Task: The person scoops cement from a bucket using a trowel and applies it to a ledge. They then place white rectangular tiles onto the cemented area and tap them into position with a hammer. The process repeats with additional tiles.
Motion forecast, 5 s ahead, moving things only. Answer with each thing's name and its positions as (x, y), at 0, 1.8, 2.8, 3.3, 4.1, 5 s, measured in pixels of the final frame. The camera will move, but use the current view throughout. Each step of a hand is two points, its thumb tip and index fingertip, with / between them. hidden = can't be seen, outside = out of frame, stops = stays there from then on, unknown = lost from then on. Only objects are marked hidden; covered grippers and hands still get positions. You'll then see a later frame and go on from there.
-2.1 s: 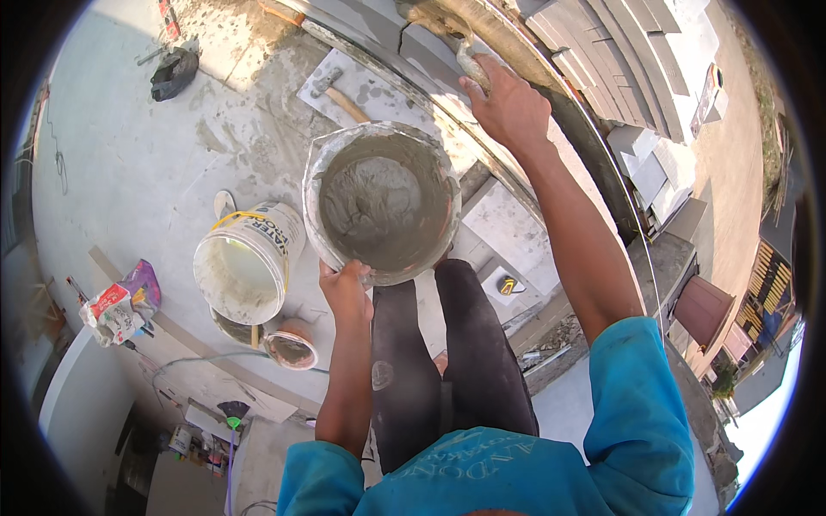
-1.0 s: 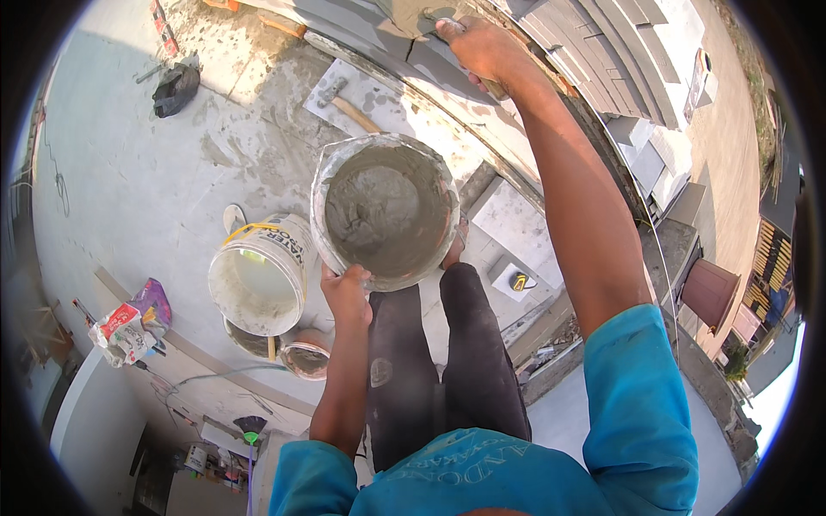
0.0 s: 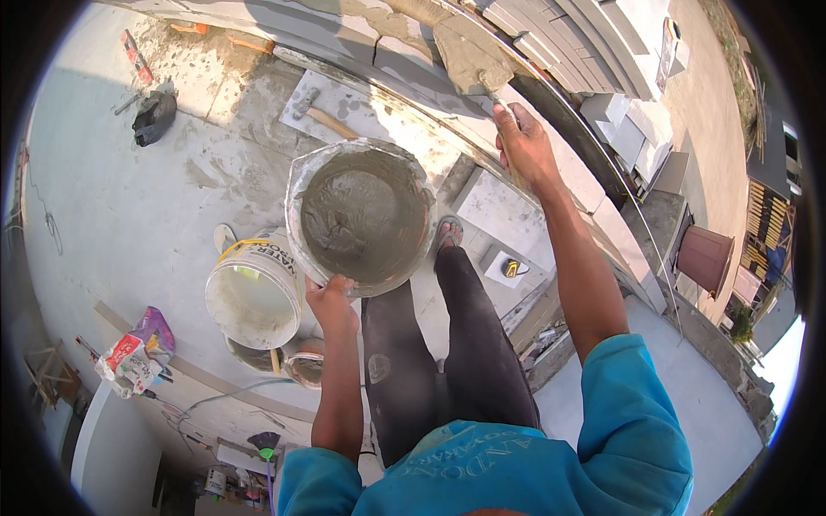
cement bucket: (360, 217) (454, 249) (423, 192) (236, 99) (168, 163) (171, 94)
wooden-handled trowel: (485, 81) (469, 275) (435, 189) (289, 161) (214, 1) (261, 121)
left hand: (345, 277)/(323, 253) (394, 287)/(375, 261) (380, 253)/(354, 223) (247, 181)/(236, 160) (198, 247)/(190, 236) (194, 173)/(188, 159)
right hand: (495, 105)/(498, 126) (493, 283)/(483, 300) (463, 225)/(464, 205) (294, 170)/(299, 192) (179, 13)/(197, 1) (274, 150)/(285, 134)

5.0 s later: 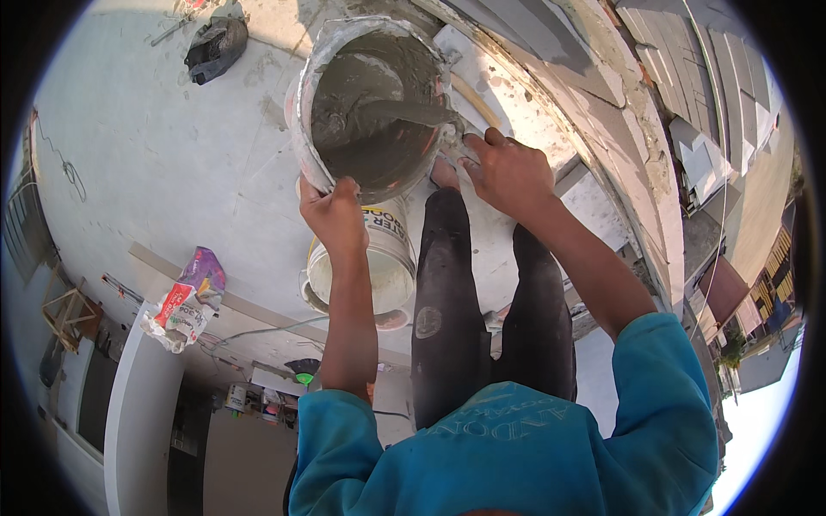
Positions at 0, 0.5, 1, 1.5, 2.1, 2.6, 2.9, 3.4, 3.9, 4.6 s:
cement bucket: (372, 108) (396, 108) (327, 131) (335, 100) (341, 105) stops
wooden-handled trowel: (432, 117) (413, 168) outside (369, 110) (343, 123) stops
white rectangular block: hidden hidden hidden hidden hidden (782, 160) (782, 160) (762, 128) (757, 138) (767, 164)
left hand: (347, 182)/(325, 154) (352, 179)/(334, 146) (324, 191)/(311, 176) (332, 146)/(318, 140) (313, 152)/(298, 147) (464, 212)/(457, 213) unknown
right hand: (464, 172)/(471, 148) (434, 179)/(423, 201) outside (370, 147)/(383, 123) (499, 273)/(496, 245) (724, 162)/(708, 155) (740, 117)/(747, 131) (742, 113)/(749, 116) (742, 135)/(733, 135) (753, 167)/(763, 189)

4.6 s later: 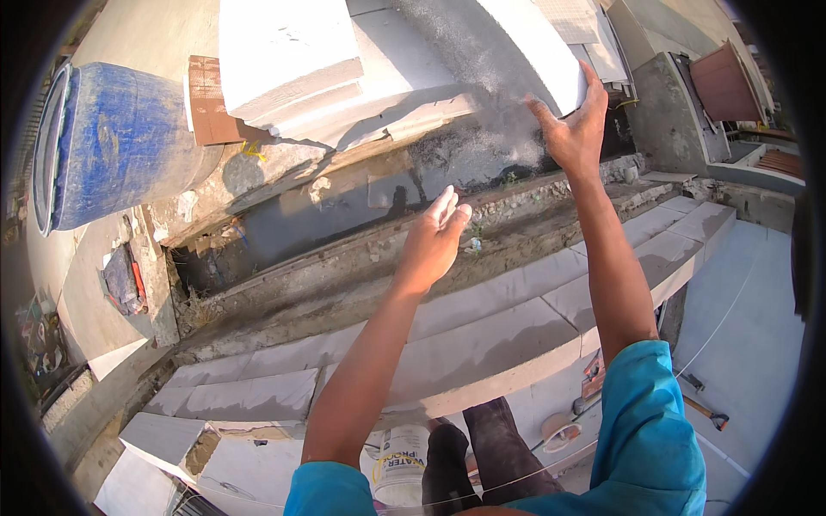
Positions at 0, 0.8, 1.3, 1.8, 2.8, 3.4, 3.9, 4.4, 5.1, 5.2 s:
white rectangular block: (523, 45) (483, 68) (738, 378) hidden (274, 466) (292, 463) (295, 465) (297, 458) (285, 448) (285, 448)
left hand: (462, 207)/(447, 193) (345, 514)/(345, 479) (658, 349)/(644, 268) unknown
right hand: (530, 96)/(585, 65) (524, 113)/(559, 86) unknown

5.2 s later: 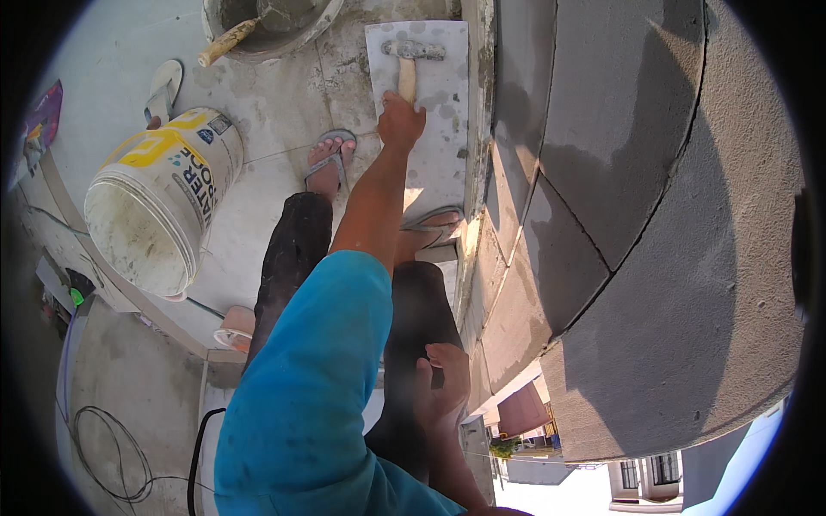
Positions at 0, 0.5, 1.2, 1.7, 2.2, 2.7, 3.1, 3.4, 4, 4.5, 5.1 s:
wooden-handled hammer: (408, 77) outside hidden hidden (661, 504) (481, 440) (515, 435) (499, 446) hidden hidden hidden
left hand: (420, 116)/(393, 106) (449, 480)/(487, 460) (678, 338)/(629, 244) (669, 335)/(614, 248) (676, 326)/(629, 211) (699, 338)/(694, 252) (691, 396)/(693, 341) (708, 348)/(694, 289) (679, 326)/(653, 208) (673, 339)/(624, 240) (662, 335)/(614, 241)
right hand: (422, 366)/(428, 353) outside/(489, 500) unknown

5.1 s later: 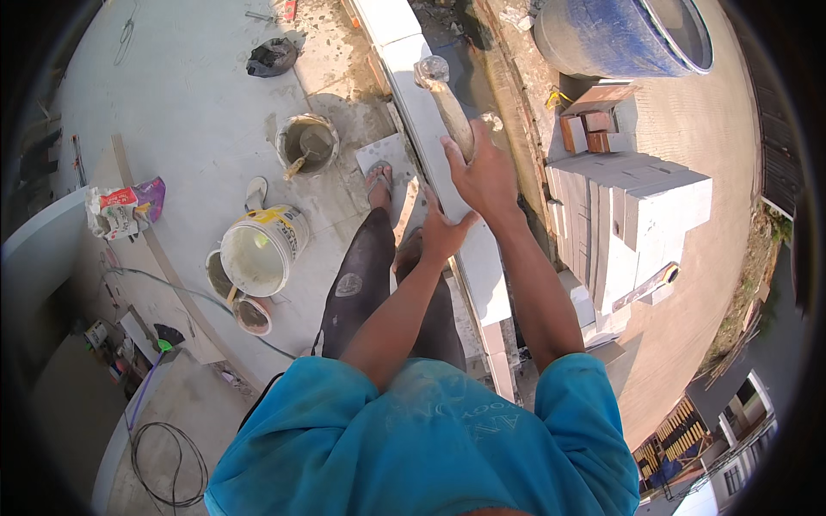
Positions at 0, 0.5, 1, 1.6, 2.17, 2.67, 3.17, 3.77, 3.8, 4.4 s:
wooden-handled hammer: (448, 106) (525, 259) (497, 299) (509, 269) (462, 48) (422, 53) outside outside outside (479, 234)
left hand: (477, 213)/(421, 186) (477, 211)/(443, 183) (480, 209)/(447, 183) (440, 148)/(391, 141) (377, 11)/(373, 15) (383, 3)/(367, 11) (392, 1)/outside (391, 6)/outside (385, 2)/outside (445, 142)/(397, 122)
right hand: (446, 144)/(469, 131) (501, 269)/(518, 251) (487, 316)/(499, 307) (487, 288)/(497, 276) (430, 85)/(456, 74) (417, 88)/(438, 84) (404, 21)/(424, 21) outside outside (462, 243)/(479, 240)

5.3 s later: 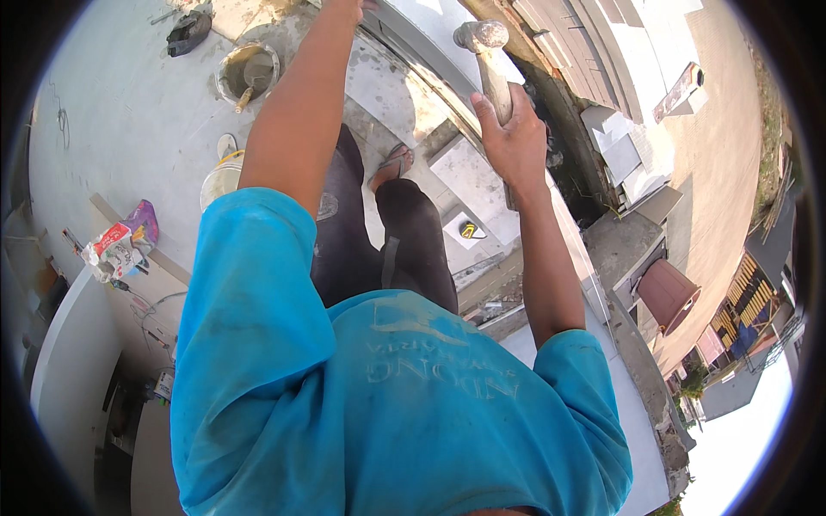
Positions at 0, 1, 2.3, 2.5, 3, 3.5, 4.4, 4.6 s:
wooden-handled trowel: (250, 88) (250, 88) (315, 99) (334, 101) outside outside outside (373, 34)
wooden-handled hammer: (493, 80) (375, 96) stops
left hand: outside (300, 188)/(302, 185) (244, 106)/(257, 110) (253, 124)/(265, 130) (294, 187)/(296, 187) (297, 189)/(294, 186) (318, 213)/(317, 209) (328, 220)/(327, 216)
right hand: (468, 105)/(490, 93) (247, 110)/(269, 109) (333, 120)/(335, 103) (342, 121)/(350, 108) outside outside (335, 20)/(351, 10) (381, 59)/(397, 50)

